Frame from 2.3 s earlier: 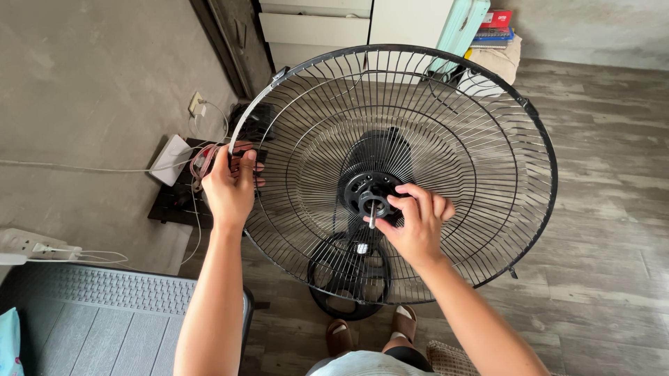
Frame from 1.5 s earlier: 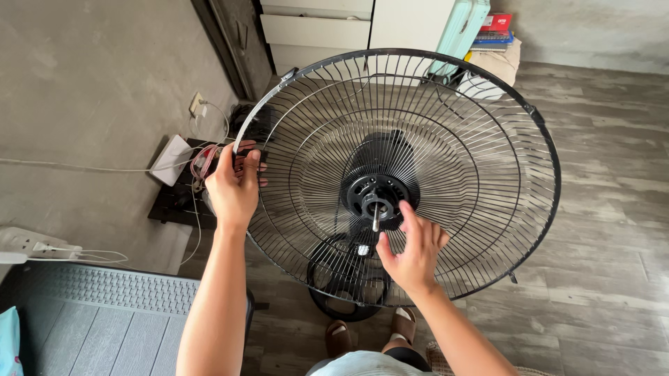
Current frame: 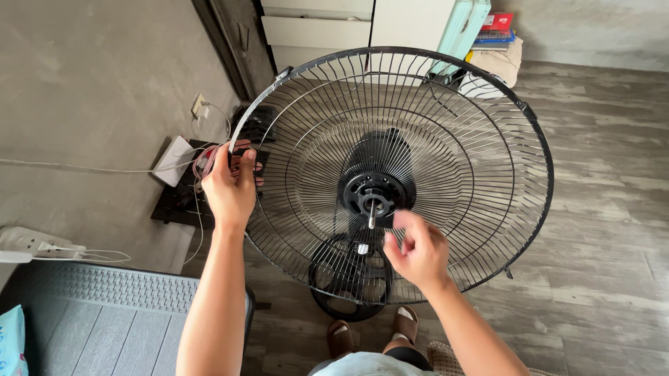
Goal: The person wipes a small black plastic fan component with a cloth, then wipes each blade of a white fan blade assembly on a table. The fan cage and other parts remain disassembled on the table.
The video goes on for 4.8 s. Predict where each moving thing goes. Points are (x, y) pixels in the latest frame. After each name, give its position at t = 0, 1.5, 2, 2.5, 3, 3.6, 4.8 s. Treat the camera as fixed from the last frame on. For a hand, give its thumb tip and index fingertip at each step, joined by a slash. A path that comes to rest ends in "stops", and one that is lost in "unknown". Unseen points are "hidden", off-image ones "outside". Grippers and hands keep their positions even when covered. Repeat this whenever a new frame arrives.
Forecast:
left hand: (253, 150)/(245, 143) (250, 149)/(242, 141) (253, 153)/(248, 157) (254, 156)/(246, 162) (249, 177)/(220, 163) (391, 214)/(359, 196) (373, 221)/(375, 190)
right hand: (389, 232)/(403, 218) (394, 222)/(403, 212) (359, 247)/(367, 245) (381, 220)/(379, 187) (392, 226)/(405, 205) (520, 202)/(536, 168) (513, 215)/(513, 204)

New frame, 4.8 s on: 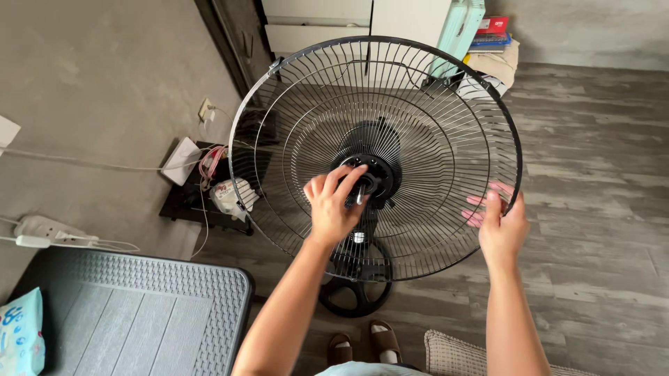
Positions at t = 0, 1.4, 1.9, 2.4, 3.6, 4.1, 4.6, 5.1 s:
left hand: (363, 199)/(363, 169) (354, 202)/(329, 180) (362, 196)/(361, 171) (378, 198)/(340, 178) (353, 198)/(356, 170) (338, 192)/(352, 161) (364, 197)/(340, 175) (341, 191)/(361, 166)
right hand: (493, 192)/(494, 183) (486, 188)/(484, 183) (488, 187)/(486, 182) (487, 186)/(485, 179) (484, 185)/(483, 178) stops

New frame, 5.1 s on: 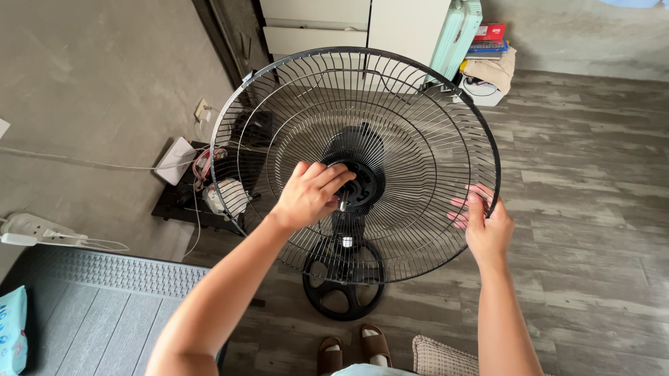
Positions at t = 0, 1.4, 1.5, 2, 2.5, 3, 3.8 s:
left hand: (333, 197)/(353, 173) (359, 205)/(334, 182) (355, 207)/(335, 182) (342, 208)/(347, 177) (361, 214)/(321, 187) (370, 191)/(334, 193) (366, 197)/(332, 184)

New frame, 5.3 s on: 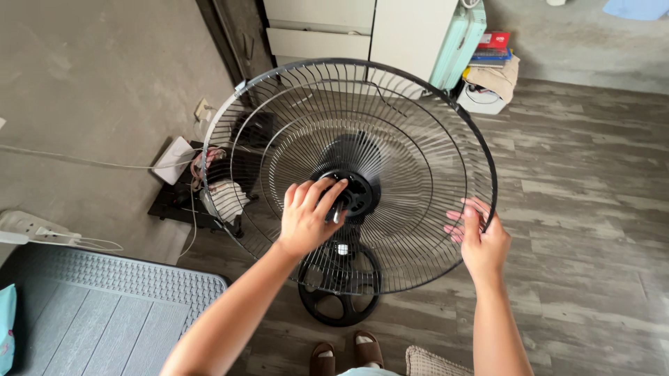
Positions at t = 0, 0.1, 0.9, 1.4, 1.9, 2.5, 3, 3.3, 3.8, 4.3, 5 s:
left hand: (344, 212)/(341, 180) (347, 215)/(328, 178) (367, 190)/(327, 198) (357, 187)/(327, 199) (363, 241)/(340, 240) (343, 266)/(323, 253) (333, 247)/(328, 232) (318, 228)/(313, 211) (248, 216)/(208, 209) (250, 201)/(235, 191) (243, 205)/(245, 204)
right hand: (469, 208)/(467, 200) (469, 207)/(468, 200) (473, 210)/(470, 201) (470, 210)/(468, 201) (464, 234)/(504, 223) (347, 267)/(346, 259) (381, 236)/(384, 243) (386, 222)/(390, 240) (372, 196)/(338, 221) (361, 185)/(334, 209) (366, 195)/(331, 214)

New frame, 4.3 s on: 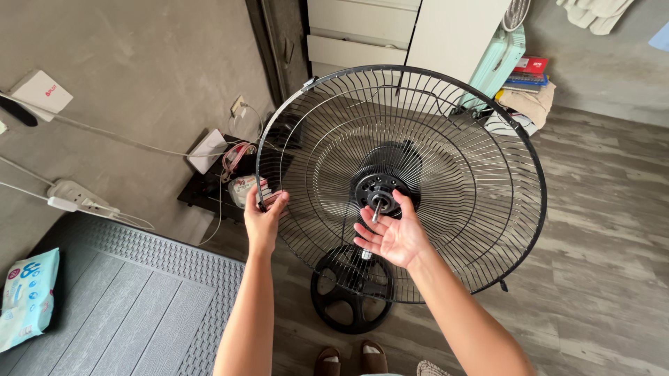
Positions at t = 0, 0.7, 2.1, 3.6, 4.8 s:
left hand: (284, 194)/(270, 182) (277, 197)/(277, 196) (276, 198)/(277, 197) (276, 200)/(277, 199) (325, 283)/(328, 267)
right hand: (395, 190)/(365, 210) (398, 200)/(361, 215) (399, 206)/(359, 207) (398, 208)/(361, 202) (360, 275)/(358, 270)

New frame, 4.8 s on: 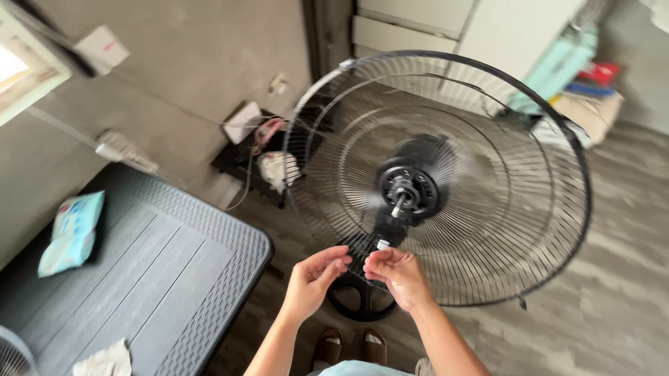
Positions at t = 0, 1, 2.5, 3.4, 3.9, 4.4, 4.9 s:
dirty grey-white wipe cloth: (103, 362) (103, 362) (150, 348) outside outside outside outside
left hand: (340, 263)/(345, 249) outside (113, 364)/(120, 355) outside outside outside outside
right hand: (375, 262)/(374, 257) (167, 365)/(164, 336) (156, 333)/(174, 322) (66, 351)/outside outside outside outside

